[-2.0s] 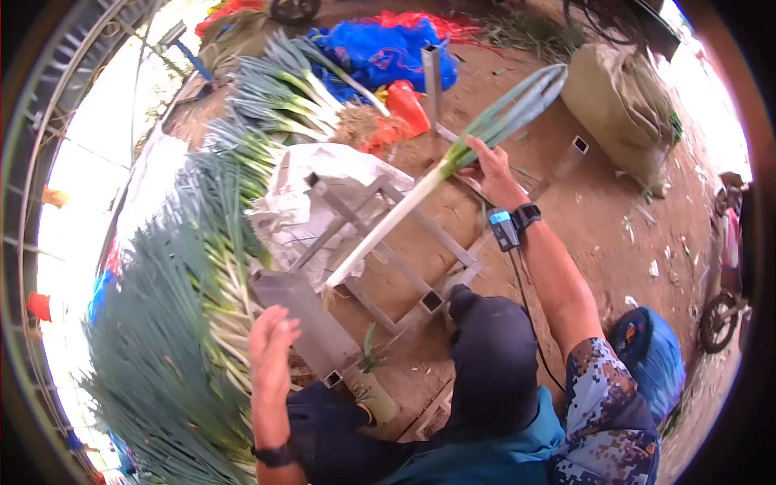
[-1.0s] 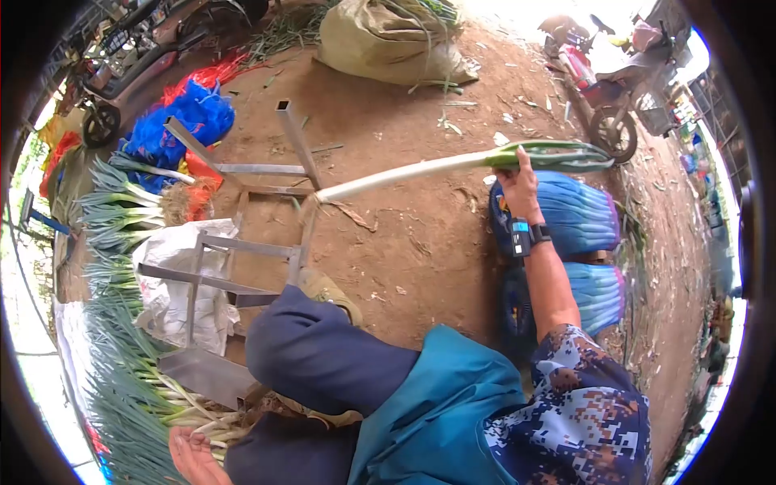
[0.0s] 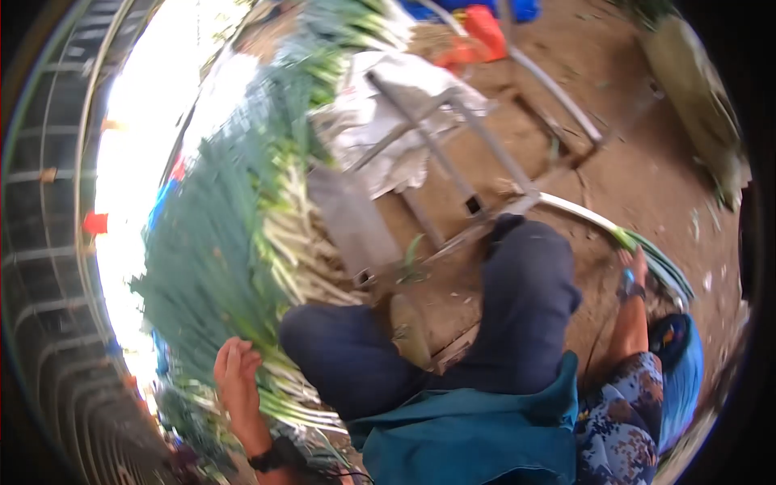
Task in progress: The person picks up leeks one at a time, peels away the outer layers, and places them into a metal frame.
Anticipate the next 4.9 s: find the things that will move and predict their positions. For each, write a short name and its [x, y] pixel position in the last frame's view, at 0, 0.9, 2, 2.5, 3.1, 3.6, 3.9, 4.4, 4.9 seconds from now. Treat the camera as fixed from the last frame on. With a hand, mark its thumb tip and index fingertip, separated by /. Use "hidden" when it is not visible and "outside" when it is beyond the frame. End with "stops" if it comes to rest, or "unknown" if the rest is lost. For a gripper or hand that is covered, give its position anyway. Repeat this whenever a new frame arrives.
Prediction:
leek with yellow-green stalk: hidden [269, 265] [253, 254] [238, 330] [236, 325] [259, 275] [237, 284] [248, 262] [478, 87]
left hand: [234, 346]/[237, 339] [355, 385]/[360, 381] [294, 330]/[297, 328] [259, 445]/[250, 434] [297, 423]/[309, 420] [316, 427]/[317, 424] [289, 424]/[265, 411] [288, 386]/[275, 380] [299, 289]/[277, 265]
right hand: [637, 246]/[628, 244] [427, 262]/[429, 230] [282, 297]/[285, 285] [253, 322]/[259, 318] [194, 335]/[200, 332] [210, 281]/[212, 279] [198, 303]/[196, 295] [211, 171]/[187, 186] unknown

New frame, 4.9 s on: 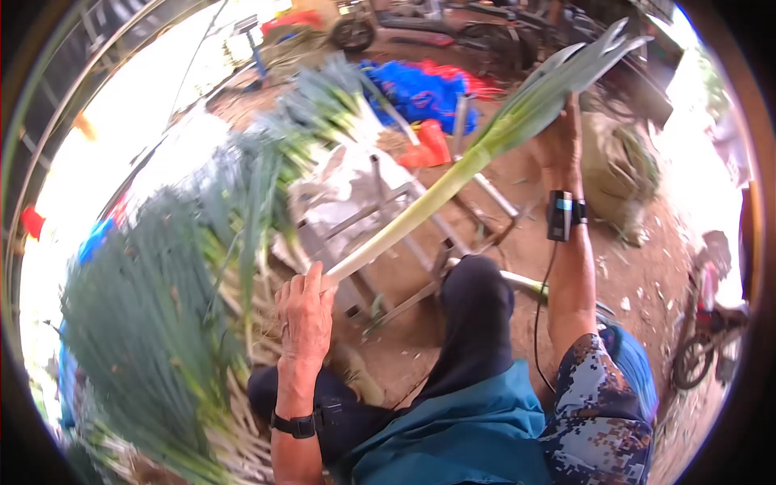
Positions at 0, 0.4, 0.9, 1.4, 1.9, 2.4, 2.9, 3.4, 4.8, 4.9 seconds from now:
leek with yellow-green stalk: [470, 167] [469, 197] [465, 237] [452, 248] [464, 238] [460, 239] [455, 253] stops
left hand: [333, 293]/[321, 268] [400, 248]/[397, 234] [400, 280]/[405, 270] [411, 285]/[406, 277] [403, 292]/[400, 283] [419, 300]/[413, 282] [251, 358]/[243, 339] [234, 390]/[236, 380] [280, 406]/[276, 403] [272, 419]/[266, 415]
right hand: [569, 96]/[536, 81] [535, 146]/[521, 149] [495, 213]/[498, 210] [471, 237]/[468, 230] [476, 227]/[469, 218] [535, 203]/[534, 188] [530, 265]/[528, 239] [518, 349]/[513, 323] [297, 331]/[288, 319] [261, 350]/[255, 341]

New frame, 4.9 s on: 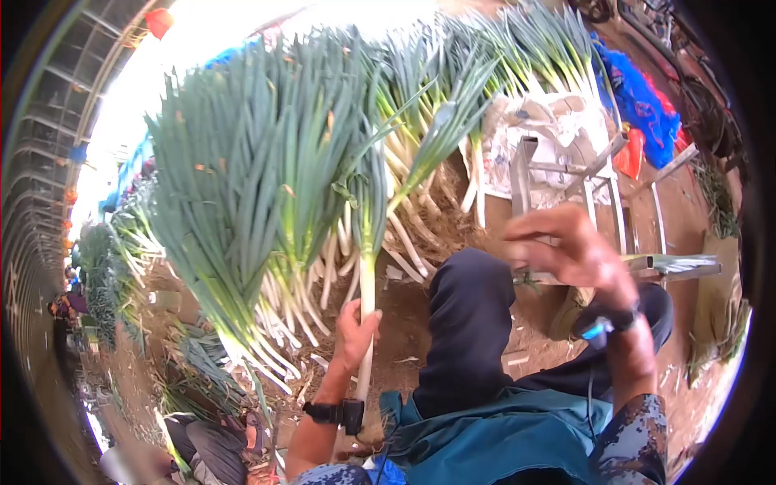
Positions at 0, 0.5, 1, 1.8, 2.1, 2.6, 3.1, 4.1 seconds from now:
leek with fanned leaves and roots: [367, 252] [369, 308] [367, 294] [352, 260] [361, 305] [370, 276] [454, 249] [478, 217]
peeled leek leaf: hidden hidden hidden hidden hidden hidden [339, 306] [340, 384]
left hand: [379, 316]/[370, 306] [370, 384]/[349, 361] [388, 363]/[376, 342] [380, 375]/[356, 341] [393, 364]/[373, 339] [372, 328]/[391, 328] [326, 361]/[323, 335] [324, 444]/[319, 432]
right hand: [511, 254]/[503, 237] [358, 331]/[360, 331] [377, 312]/[376, 304] [378, 294]/[381, 303] [368, 337]/[346, 302] [367, 260]/[349, 269] [437, 212]/[430, 215] [479, 151]/[466, 159]

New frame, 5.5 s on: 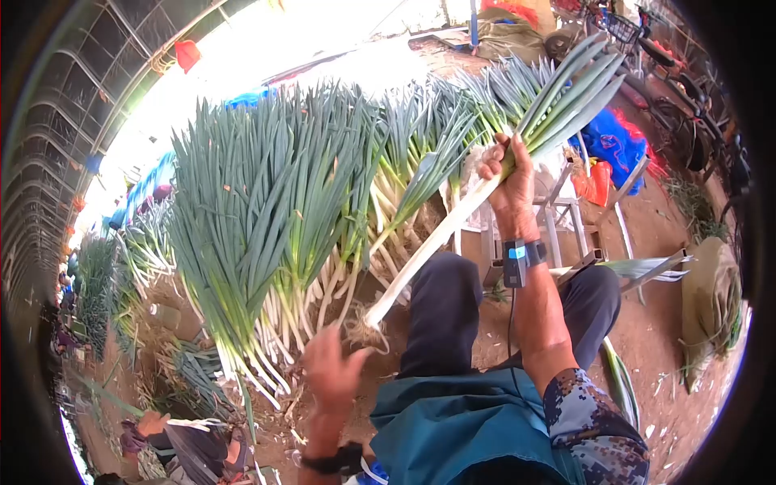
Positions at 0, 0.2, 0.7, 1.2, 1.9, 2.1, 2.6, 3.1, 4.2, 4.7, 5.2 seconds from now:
leek with fanned leaves and roots: [500, 173] [511, 177] [527, 185] [482, 196] [491, 204] [462, 222] [454, 242] [441, 255] [577, 165] [564, 170] [542, 184]
left hand: [360, 348]/[339, 329] [406, 302]/[395, 283] [394, 283]/[399, 284] [359, 308]/[328, 276] [402, 228]/[406, 220] [424, 195]/[414, 182] [447, 202]/[452, 195] [423, 199]/[436, 202] [392, 300]/[375, 264] [458, 251]/[454, 258] [514, 197]/[510, 193]
right hand: [519, 136]/[503, 138] [529, 141]/[513, 142] [540, 157]/[516, 152] [481, 170]/[472, 177] [487, 190]/[483, 183] [448, 221]/[445, 210] [453, 243]/[441, 244] [433, 253]/[423, 255] [603, 139]/[592, 129] [589, 142]/[582, 139] [568, 163]/[560, 157]

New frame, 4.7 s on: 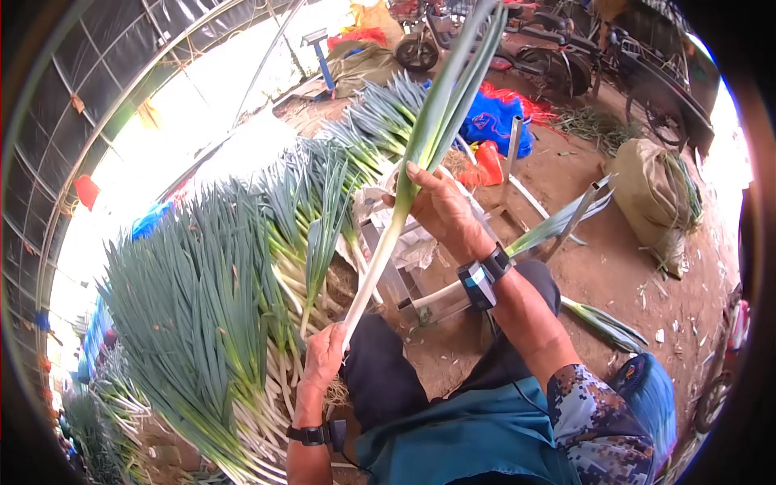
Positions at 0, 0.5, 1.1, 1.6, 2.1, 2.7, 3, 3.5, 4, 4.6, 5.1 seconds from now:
leek with yellow-green stalk: [512, 251] [512, 251] [512, 251] [512, 251] [512, 251] [512, 251] [512, 251] [512, 251] [495, 254] stops
leek with fanned leaves and roots: [404, 204] [383, 232] [465, 179] [499, 165] [539, 169] [501, 230] [500, 235] [504, 239] [496, 241] stops
left hand: [342, 323]/[347, 327] [364, 257]/[360, 254] [293, 418]/[292, 424] [270, 318]/[277, 321] [467, 225]/[458, 201] [452, 271]/[450, 262] [451, 266]/[447, 264] [462, 285]/[452, 265] [451, 285]/[448, 270] [458, 273]/[456, 265] [460, 271]/[459, 259]
right hand: [413, 166]/[408, 165] [394, 203]/[388, 198] [486, 142]/[477, 145] [536, 129]/[527, 130] [572, 146]/[560, 148] [514, 219]/[512, 215] [505, 223]/[505, 226] [539, 214]/[539, 213] [535, 235]/[532, 237] [529, 237]/[522, 247] [530, 213]/[530, 215]

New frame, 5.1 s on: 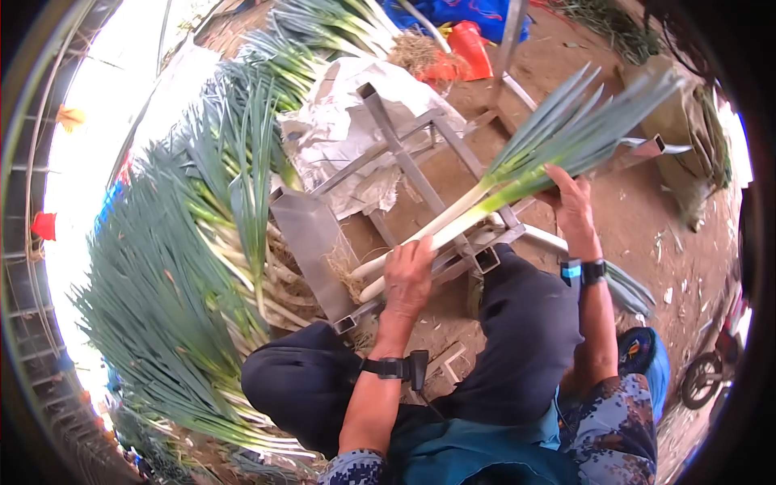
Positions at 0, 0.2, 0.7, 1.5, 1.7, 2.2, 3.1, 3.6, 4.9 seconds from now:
leek with yellow-green stalk: [491, 204] [497, 214] [490, 220] stops
leek with fanned leaves and roots: [483, 188] [483, 188] [488, 181] [496, 204] [482, 214] [478, 214] [499, 198] [505, 199] [489, 183]
metal frame: [430, 176] [430, 176] [430, 176] [430, 176] [430, 176] [430, 176] [444, 164] [442, 161] [439, 175]
left hand: [431, 255]/[428, 238] [426, 260]/[426, 246] [427, 259]/[425, 251] [428, 260]/[410, 244] [425, 261]/[407, 247] [426, 284]/[411, 266] [376, 309]/[368, 299] [375, 304]/[369, 295] [329, 290]/[329, 277]
right hand: [550, 161]/[547, 158] [531, 201]/[529, 207] [494, 160]/[486, 148] [506, 210]/[504, 190] [501, 209]/[499, 197] [494, 209]/[499, 196] [523, 201]/[520, 196] [525, 200]/[524, 198] [507, 228]/[501, 218]

